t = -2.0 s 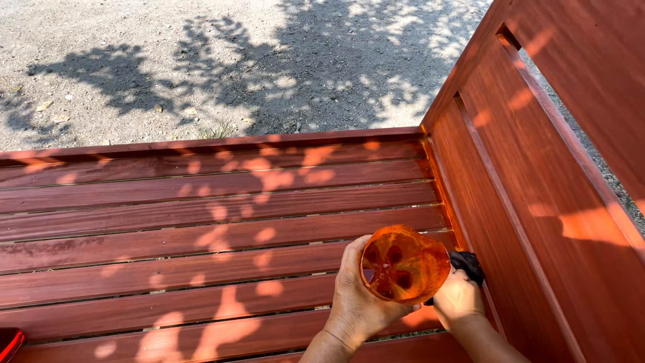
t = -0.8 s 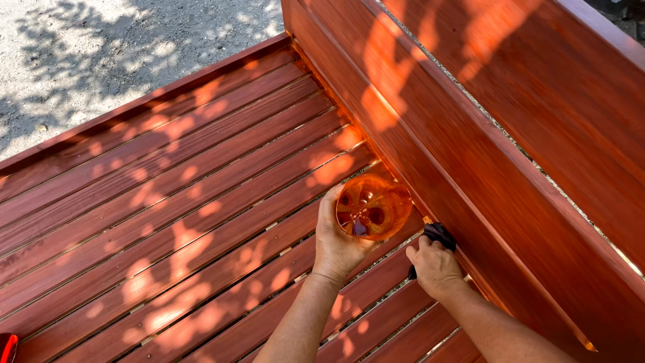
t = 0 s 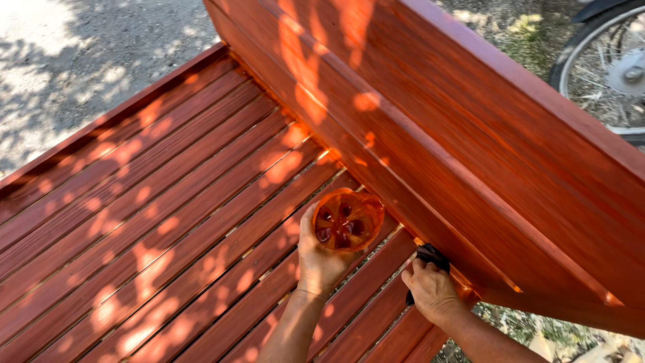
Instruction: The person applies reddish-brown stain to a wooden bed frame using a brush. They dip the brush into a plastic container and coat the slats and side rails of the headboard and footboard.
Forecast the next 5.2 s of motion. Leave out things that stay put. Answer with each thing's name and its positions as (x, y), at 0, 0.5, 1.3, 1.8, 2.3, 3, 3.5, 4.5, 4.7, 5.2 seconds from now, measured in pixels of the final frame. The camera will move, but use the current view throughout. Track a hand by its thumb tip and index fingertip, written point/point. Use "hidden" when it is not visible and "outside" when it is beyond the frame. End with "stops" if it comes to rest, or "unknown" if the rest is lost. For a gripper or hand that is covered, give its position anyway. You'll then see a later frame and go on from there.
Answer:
orange-stained cut plastic bottle container: (347, 221) (370, 232) (370, 241) (362, 228) (351, 213) (321, 202) (283, 183) (239, 161) (248, 157) (275, 153)
black paintbrush: (427, 262) (450, 289) (461, 297) (448, 278) (433, 258) (378, 216) (358, 190) (323, 144) (358, 174) (341, 151)
left hand: (370, 241)/(325, 201) (391, 263)/(348, 209) (391, 273)/(355, 219) (385, 259)/(349, 206) (378, 245)/(337, 188) (344, 227)/(309, 181) (306, 203)/(254, 166) (265, 174)/(217, 151) (276, 175)/(225, 146) (296, 172)/(258, 141)
right hand: (421, 289)/(415, 278) (431, 307)/(429, 298) (432, 306)/(431, 303) (433, 307)/(433, 303) (418, 288)/(418, 281) (377, 243)/(373, 240) (416, 269)/(416, 269) (323, 173)/(324, 166) (355, 205)/(361, 197) (394, 239)/(399, 243)

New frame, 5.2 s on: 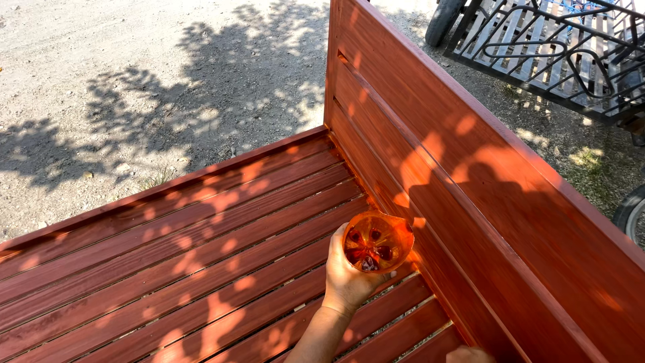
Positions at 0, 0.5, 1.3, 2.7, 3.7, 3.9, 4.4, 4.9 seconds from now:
orange-stained cut plastic bottle container: (377, 243) (331, 230) (365, 237) outside outside outside outside outside
black paintbrush: (417, 243) (407, 216) (439, 281) outside outside outside outside outside
left hand: (397, 270)/(360, 225) (353, 250)/(315, 216) (382, 249)/(348, 211) (467, 336)/(506, 342) outside outside outside (615, 357)/outside
right hand: (454, 351)/(459, 357) (378, 223)/(372, 219) (434, 321)/(434, 316) outside outside outside outside outside

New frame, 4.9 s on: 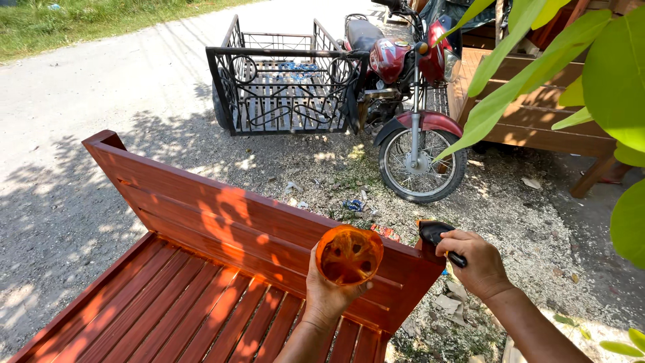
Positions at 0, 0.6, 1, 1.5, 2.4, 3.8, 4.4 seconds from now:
orange-stained cut plastic bottle container: (349, 257) (326, 253) (318, 249) (284, 258) (159, 249) (112, 253) (148, 254)
black paintbrush: (440, 241) (440, 243) (448, 259) (363, 250) (185, 182) (179, 189) (276, 226)
left hand: (318, 246)/(342, 239) (294, 247)/(322, 240) (292, 242)/(310, 235) (252, 253)/(277, 242) (182, 258)/(141, 244) (139, 252)/(96, 250) (181, 263)/(122, 252)
right hand: (450, 259)/(440, 254) (449, 263)/(439, 260) (454, 290)/(446, 279) (372, 271)/(359, 263) (203, 192)/(190, 187) (189, 210)/(188, 206) (281, 252)/(282, 246)

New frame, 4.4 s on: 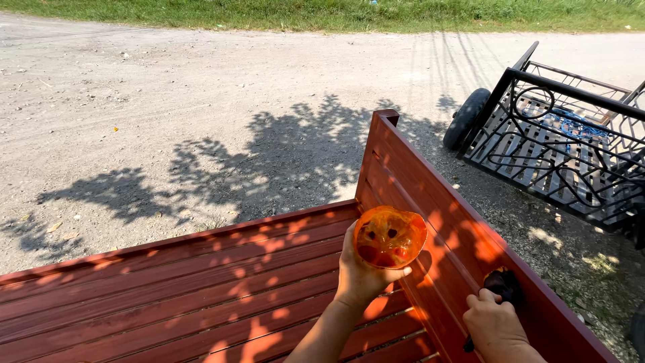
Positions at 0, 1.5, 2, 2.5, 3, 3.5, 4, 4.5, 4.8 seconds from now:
orange-stained cut plastic bottle container: (389, 238) (340, 197) (338, 203) (359, 202) (385, 223) (394, 223) (358, 210) (358, 205) (377, 211)
black paintbrush: (496, 294) (382, 163) (384, 159) (425, 212) (489, 305) (483, 324) (442, 198) (433, 188) (469, 228)
left hand: (410, 269)/(371, 220) (353, 208)/(331, 189) (313, 198)/(332, 196) (365, 214)/(347, 192) (406, 251)/(375, 209) (417, 253)/(383, 209) (366, 219)/(352, 201) (352, 208)/(349, 197) (397, 238)/(360, 198)
right hand: (483, 327)/(487, 320) (371, 163)/(367, 166) (381, 183)/(380, 177) (422, 255)/(416, 237) (460, 324)/(463, 319) (489, 329)/(491, 327) (412, 200)/(409, 200) (415, 217)/(414, 211) (443, 246)/(441, 244)

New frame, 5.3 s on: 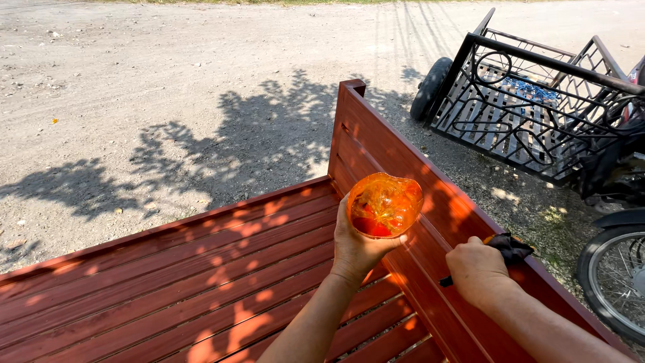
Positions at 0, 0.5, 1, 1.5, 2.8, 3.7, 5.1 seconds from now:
orange-stained cut plastic bottle container: (384, 207) (374, 213) (349, 204) (319, 194) (312, 201) (351, 227) (320, 194)
black paintbrush: (499, 252) (508, 321) (429, 289) (380, 207) (372, 195) (451, 303) (383, 186)
left hand: (406, 239)/(368, 194) (398, 244)/(360, 202) (370, 227)/(335, 190) (302, 192)/(307, 182) (282, 201)/(302, 192) (373, 253)/(335, 213) (292, 190)/(314, 181)
right hand: (467, 273)/(465, 270) (469, 322)/(469, 320) (428, 289)/(427, 293) (368, 207)/(366, 210) (368, 217)/(368, 217) (433, 329)/(434, 326) (357, 188)/(352, 190)

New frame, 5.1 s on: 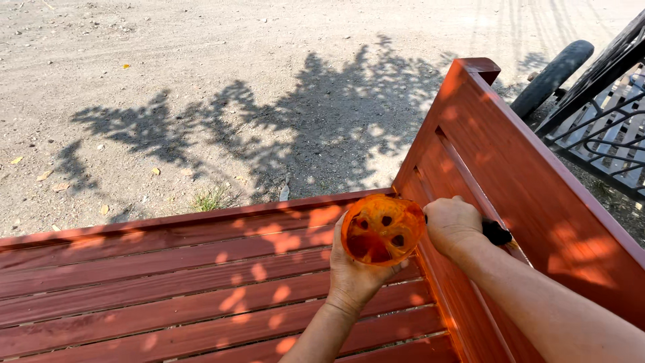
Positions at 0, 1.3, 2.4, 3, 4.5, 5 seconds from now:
orange-stained cut plastic bottle container: (383, 230) (361, 217) (382, 245) outside (365, 226) (369, 225)
black paintbrush: (484, 229) (435, 207) (484, 284) outside (418, 205) (424, 191)
left hand: (342, 215)/(377, 206) (367, 231)/(349, 204) (330, 237)/(370, 224) outside/(435, 333) (328, 219)/(355, 209) (331, 217)/(357, 208)
right hand: (438, 221)/(430, 220) (416, 204)/(414, 208) (461, 313)/(460, 309) outside (399, 208)/(404, 210) (409, 218)/(407, 214)

